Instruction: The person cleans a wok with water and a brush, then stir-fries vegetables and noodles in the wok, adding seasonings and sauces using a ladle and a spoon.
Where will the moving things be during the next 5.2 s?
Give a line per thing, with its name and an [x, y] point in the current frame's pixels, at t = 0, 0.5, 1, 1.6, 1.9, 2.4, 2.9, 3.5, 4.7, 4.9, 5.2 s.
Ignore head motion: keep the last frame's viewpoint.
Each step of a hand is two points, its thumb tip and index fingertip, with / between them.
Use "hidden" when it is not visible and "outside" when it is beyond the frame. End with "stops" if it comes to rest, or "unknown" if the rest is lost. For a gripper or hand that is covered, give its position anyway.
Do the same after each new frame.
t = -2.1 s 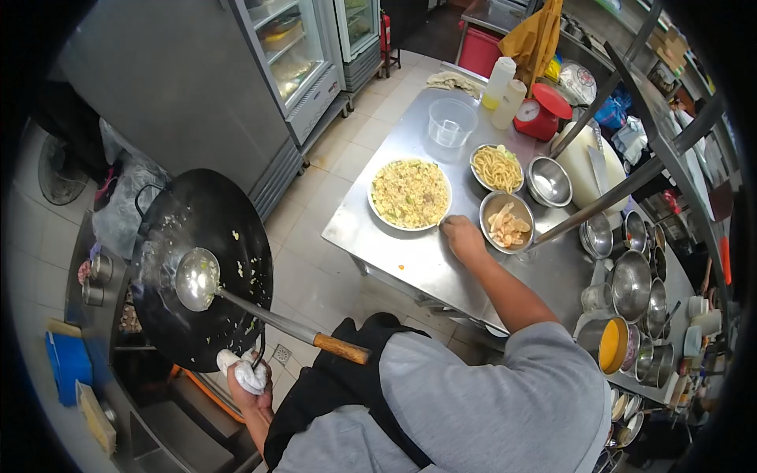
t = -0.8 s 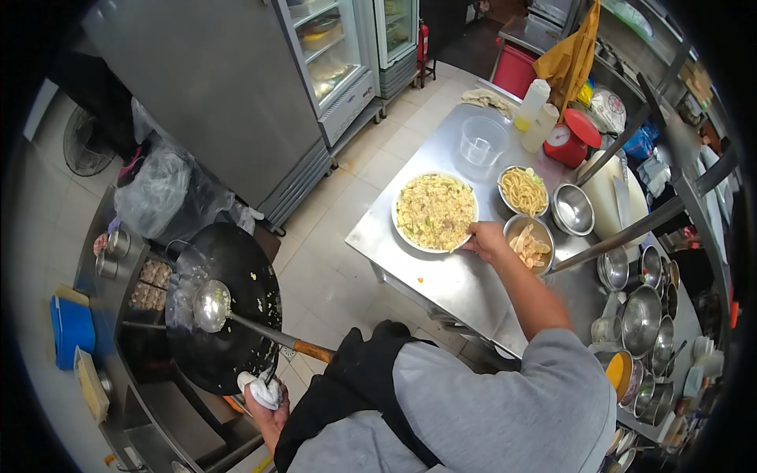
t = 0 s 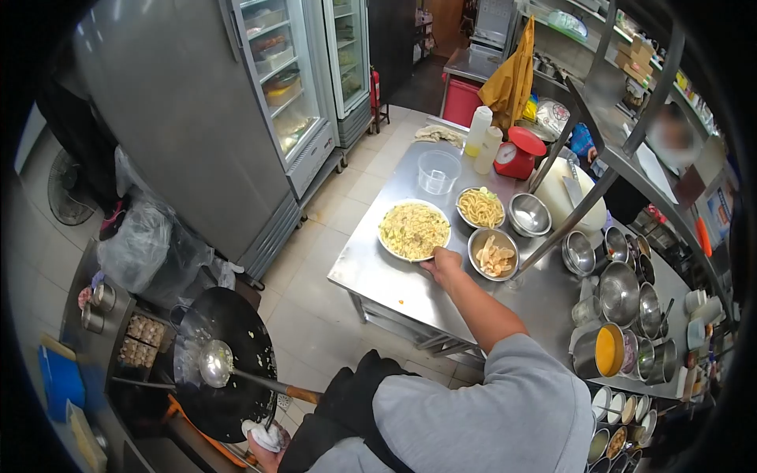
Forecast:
black wok: [225, 364] [220, 395] [260, 463] outside outside outside outside stops
steel ladle with wooden handle: [254, 378] [254, 378] [277, 422] outside hidden hidden hidden hidden hidden hidden hidden
white cloth: [264, 435] [260, 461] outside outside outside outside outside outside outside outside outside
left hand: [243, 426]/[266, 419] [250, 448]/[256, 445] outside outside outside outside outside outside outside outside outside
right hand: [431, 251]/[429, 251] [288, 389]/[298, 415] [278, 406]/[282, 415] outside unknown

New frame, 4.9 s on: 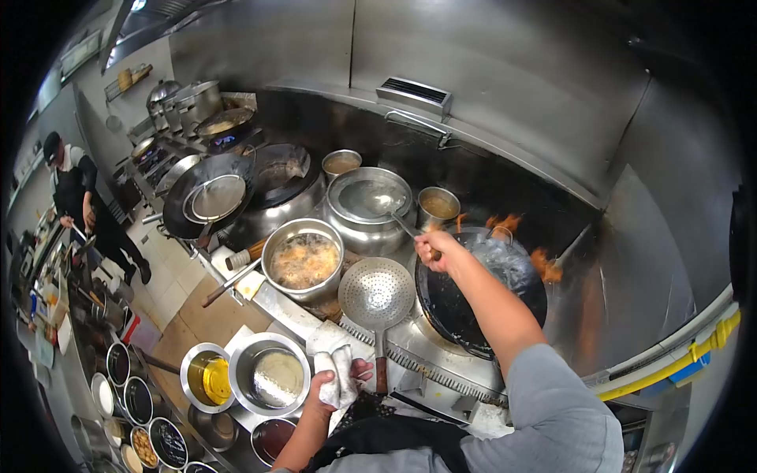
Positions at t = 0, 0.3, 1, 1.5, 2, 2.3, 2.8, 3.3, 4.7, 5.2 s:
steel ladle with wooden handle: [405, 227] [453, 245] [508, 339] [474, 328] [481, 331] [480, 317] [453, 315] [406, 314] [363, 313] [363, 313]
white cloth: [337, 376] [371, 380] [482, 378] [438, 364] [453, 364] [457, 343] [425, 354] [363, 378] [453, 371] [459, 362]
bamboo wok brush: hidden hidden [520, 376] [578, 345] [498, 285] [488, 300] [509, 295] [523, 320] [523, 328] [504, 346]
left hand: [330, 375]/[354, 354] [366, 377]/[390, 361] [482, 363]/[504, 371] [438, 354]/[459, 364] [452, 347]/[474, 357] [454, 329]/[472, 339] [423, 372]/[411, 351] [371, 393]/[361, 380] [449, 355]/[460, 360] [466, 351]/[463, 353]
right hand: [416, 238]/[417, 241] [491, 272]/[482, 274] [510, 394]/[512, 389] [566, 394]/[566, 377] [528, 303]/[526, 292] [515, 310]/[512, 305] [536, 305]/[533, 301] [552, 321]/[549, 311] [550, 341]/[548, 331] [554, 363]/[547, 351]

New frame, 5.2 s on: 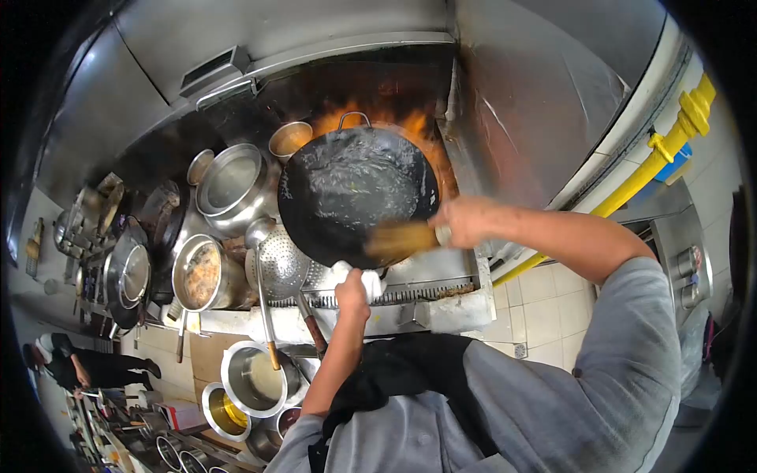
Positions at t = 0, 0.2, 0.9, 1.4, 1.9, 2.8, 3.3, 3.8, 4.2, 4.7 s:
black wok: [358, 197] [348, 204] [351, 214] [362, 197] [386, 184] [365, 185] stops
white cloth: [362, 281] [335, 287] [317, 306] [305, 282] [324, 259] [343, 267] [330, 294] [301, 346] [272, 329] [318, 323]
bamboo wok brush: [408, 238] [438, 135] [421, 162] [445, 176] [357, 204] [340, 230] [335, 229] [332, 218] [352, 185] [409, 153]
left hand: [359, 268]/[364, 270] [338, 279]/[341, 279] [322, 301]/[321, 301] [313, 285]/[305, 280] [338, 273]/[312, 259] [350, 254]/[356, 258] [334, 282]/[339, 284] [295, 338]/[307, 330] [289, 330]/[271, 330] [330, 321]/[303, 313]
right hand: [452, 237]/[438, 226] [467, 156]/[463, 145] [436, 171]/[441, 170] [460, 181]/[459, 189] [373, 250]/[381, 219] [362, 240]/[351, 224] [357, 238]/[350, 221] [347, 230]/[345, 213] [353, 200]/[357, 183] [394, 175]/[402, 175]

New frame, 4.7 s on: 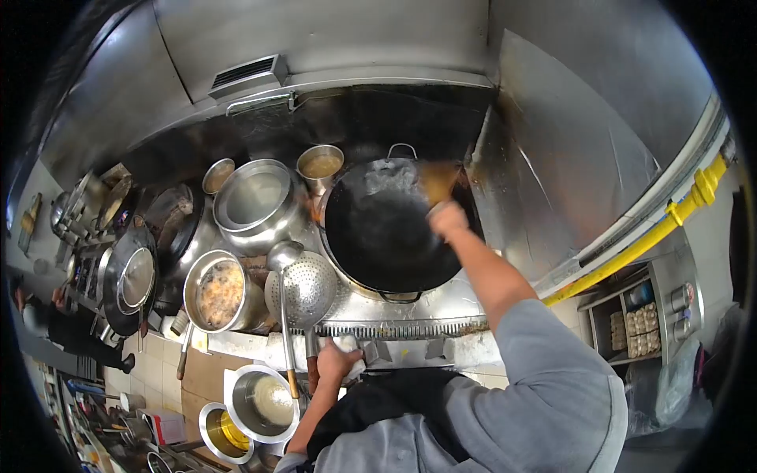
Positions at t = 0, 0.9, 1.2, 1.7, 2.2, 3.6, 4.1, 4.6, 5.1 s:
steel ladle with wooden handle: [284, 317] [284, 317] [284, 317] [284, 317] [284, 317] [252, 408] [257, 426] [288, 365] [455, 214]
bamboo wok brush: [439, 192] [481, 308] [486, 321] stops
left hand: [360, 354]/[330, 344] [345, 407]/[329, 397] outside/[386, 471] outside outside outside outside [371, 467]/[356, 453] [468, 387]/[465, 376]
right hand: [433, 215]/[439, 215] [471, 336]/[482, 306] [426, 399]/[410, 388] [423, 458]/[406, 458] [351, 453]/[353, 430] [289, 456]/[288, 450] [271, 468]/[273, 466] [336, 434]/[319, 447] [488, 293]/[487, 287]

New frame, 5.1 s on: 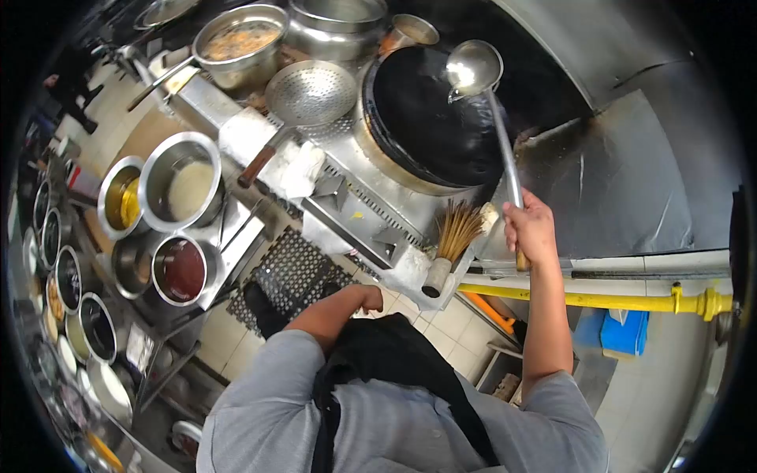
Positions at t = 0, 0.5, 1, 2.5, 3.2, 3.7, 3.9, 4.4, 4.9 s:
black wok: [435, 116] [435, 116] [435, 116] [435, 116] [435, 116] [435, 116] [435, 116] [441, 120] [407, 162]
steel ladle with wooden handle: [503, 142] [465, 158] [421, 118] [450, 157] [463, 147] [475, 146] [458, 157] [449, 170] [461, 199]
handful of sliced red onion: hidden hidden hidden [474, 126] [575, 102] stops
left hand: [377, 312]/[380, 301] [198, 383]/[187, 369] [72, 417]/[70, 417] [401, 89]/[404, 75] [476, 52]/[476, 43] [467, 49]/[465, 40] [454, 65]/[453, 51] [436, 182]/[416, 170] [391, 268]/[363, 265]
right hand: [505, 204]/[506, 200] [472, 223]/[472, 200] [375, 180]/[407, 145] [460, 218]/[473, 204] [475, 202]/[481, 189] [478, 196]/[489, 184] [478, 225]/[484, 207] [480, 246]/[483, 224] [485, 293]/[500, 267]

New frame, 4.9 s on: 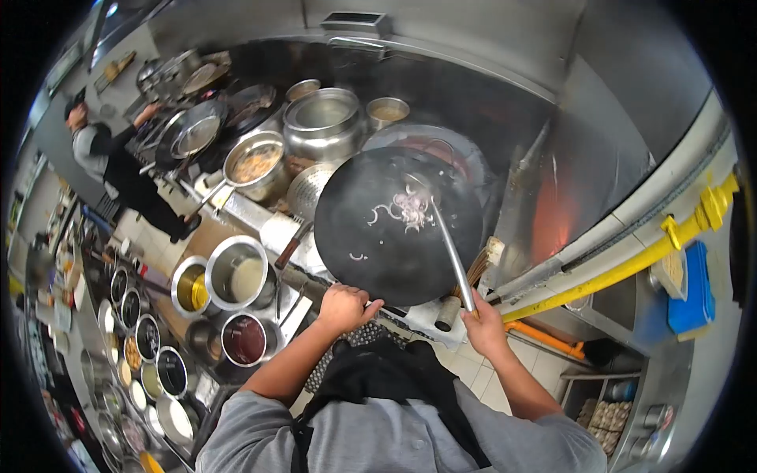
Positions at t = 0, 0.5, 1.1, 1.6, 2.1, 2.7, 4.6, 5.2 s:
steel ladle with wooden handle: [446, 240] [392, 300] hidden hidden hidden [451, 306] [142, 320] [114, 306]
steel bowl for noodles and vegetables: outside outside outside outside outside [294, 249] outside outside
left hand: [379, 303]/[360, 305] [269, 405]/[258, 395] outside outside outside [266, 269]/[270, 265] outside outside
right hand: [468, 309]/[475, 284] [415, 352]/[410, 321] [248, 421]/[220, 399] [262, 422]/[236, 406] [329, 348]/[310, 317] [472, 369]/[473, 348] [175, 342]/[176, 334] [126, 315]/[128, 307]

